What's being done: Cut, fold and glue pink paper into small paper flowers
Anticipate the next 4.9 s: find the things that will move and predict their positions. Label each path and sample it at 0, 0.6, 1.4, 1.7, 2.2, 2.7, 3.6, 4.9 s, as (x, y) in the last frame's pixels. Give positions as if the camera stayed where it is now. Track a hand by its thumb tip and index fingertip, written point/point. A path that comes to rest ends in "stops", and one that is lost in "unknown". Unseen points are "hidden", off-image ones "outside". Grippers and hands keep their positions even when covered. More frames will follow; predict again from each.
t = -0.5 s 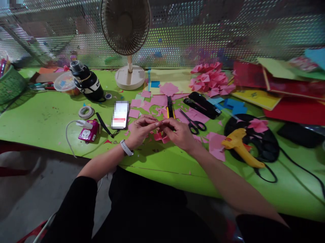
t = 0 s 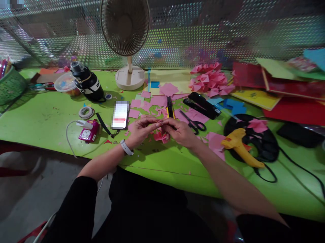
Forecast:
right hand: (161, 127)/(157, 128) (161, 125)/(158, 126) (161, 126)/(158, 127) (160, 127)/(158, 129) (171, 119)/(165, 114) (165, 126)/(160, 122) (167, 123)/(161, 119) (188, 113)/(185, 114)

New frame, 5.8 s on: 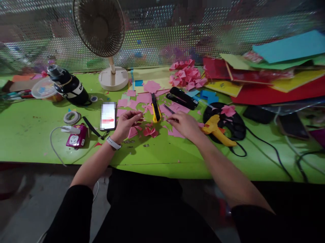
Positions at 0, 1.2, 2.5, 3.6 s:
thin rolled paper stem: (144, 121) (145, 121) (154, 125) hidden
left hand: (142, 116)/(140, 115) (142, 115)/(141, 115) (152, 124)/(150, 122) (150, 131)/(150, 134)
right hand: (167, 120)/(167, 122) (166, 116)/(164, 115) (159, 126)/(154, 126) (219, 131)/(222, 125)

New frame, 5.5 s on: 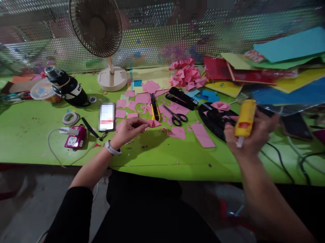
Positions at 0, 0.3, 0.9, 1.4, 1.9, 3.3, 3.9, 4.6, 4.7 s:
yellow hot glue gun: (246, 119) (216, 122) (169, 122) (169, 122) (164, 131) stops
folded pink paper flower: (153, 124) (155, 123) (154, 124) (153, 125) (143, 118) stops
left hand: (149, 127)/(149, 125) (150, 127)/(150, 126) (154, 131)/(151, 125) (152, 129)/(147, 128) (146, 122)/(141, 122) (148, 126)/(144, 125) stops
right hand: (225, 120)/(241, 121) (194, 125)/(205, 121) (161, 128)/(165, 123) (159, 130)/(164, 125) (157, 134)/(167, 134) stops

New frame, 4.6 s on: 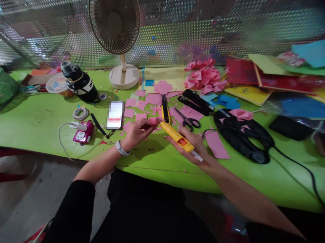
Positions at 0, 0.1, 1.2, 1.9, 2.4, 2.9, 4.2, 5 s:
yellow hot glue gun: (176, 136) (176, 137) (238, 141) (239, 144) stops
folded pink paper flower: (151, 122) (152, 121) (151, 116) (154, 118) (158, 119) (155, 117) (160, 123) (161, 125)
thin rolled paper stem: hidden hidden hidden (171, 132) (162, 128) (162, 127) hidden hidden
left hand: (158, 128)/(153, 127) (157, 128)/(152, 126) (153, 122)/(149, 121) (155, 123)/(150, 123) (158, 129)/(154, 123) (158, 128)/(151, 121) (159, 129)/(158, 128) (158, 131)/(159, 130)
right hand: (167, 138)/(176, 139) (167, 138)/(175, 140) (231, 147)/(238, 133) (176, 131)/(171, 133) (164, 130)/(163, 130) stops

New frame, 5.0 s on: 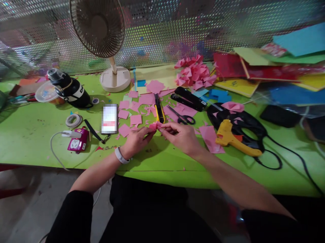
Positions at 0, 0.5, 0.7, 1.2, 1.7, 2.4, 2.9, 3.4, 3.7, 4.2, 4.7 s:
folded pink paper flower: (156, 126) (158, 128) (158, 128) (160, 123) (157, 124) (156, 126) (177, 76) (162, 77) (155, 78) (157, 81) (157, 81)
left hand: (153, 133)/(154, 131) (155, 135)/(156, 134) (154, 136)/(157, 135) (149, 133)/(156, 128) (147, 129)/(148, 119) (150, 128)/(150, 130) (148, 127)/(149, 127) (150, 130)/(150, 132) stops
right hand: (159, 131)/(157, 129) (163, 129)/(161, 122) (162, 129)/(160, 124) (168, 125)/(165, 117) (166, 124)/(162, 121) (160, 127)/(158, 128) (183, 78)/(181, 80) unknown

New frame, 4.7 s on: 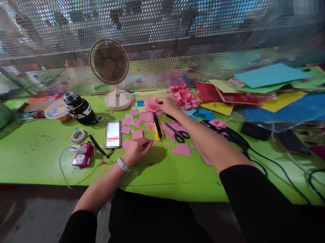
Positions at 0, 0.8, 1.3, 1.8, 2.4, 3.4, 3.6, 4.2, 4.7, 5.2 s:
pink paper sheet: (151, 105) (152, 141) (156, 142) (155, 143) (155, 143) (158, 142) (159, 143) (158, 141) (156, 139) (156, 139)
left hand: (153, 143)/(153, 145) (148, 136)/(148, 138) (155, 141)/(158, 141) (159, 146)/(160, 143) (159, 146)/(161, 145) (160, 147)/(157, 139) (159, 146)/(156, 138) (158, 145)/(154, 136) (157, 143)/(151, 133) (157, 145)/(150, 131)
right hand: (155, 105)/(155, 106) (160, 146)/(154, 145) (161, 142)/(161, 143) (160, 143)/(161, 142) (160, 143)/(162, 142) (162, 141)/(166, 144) (162, 142)/(166, 144) (160, 146)/(158, 146) (161, 145)/(163, 148) (162, 145)/(164, 148)

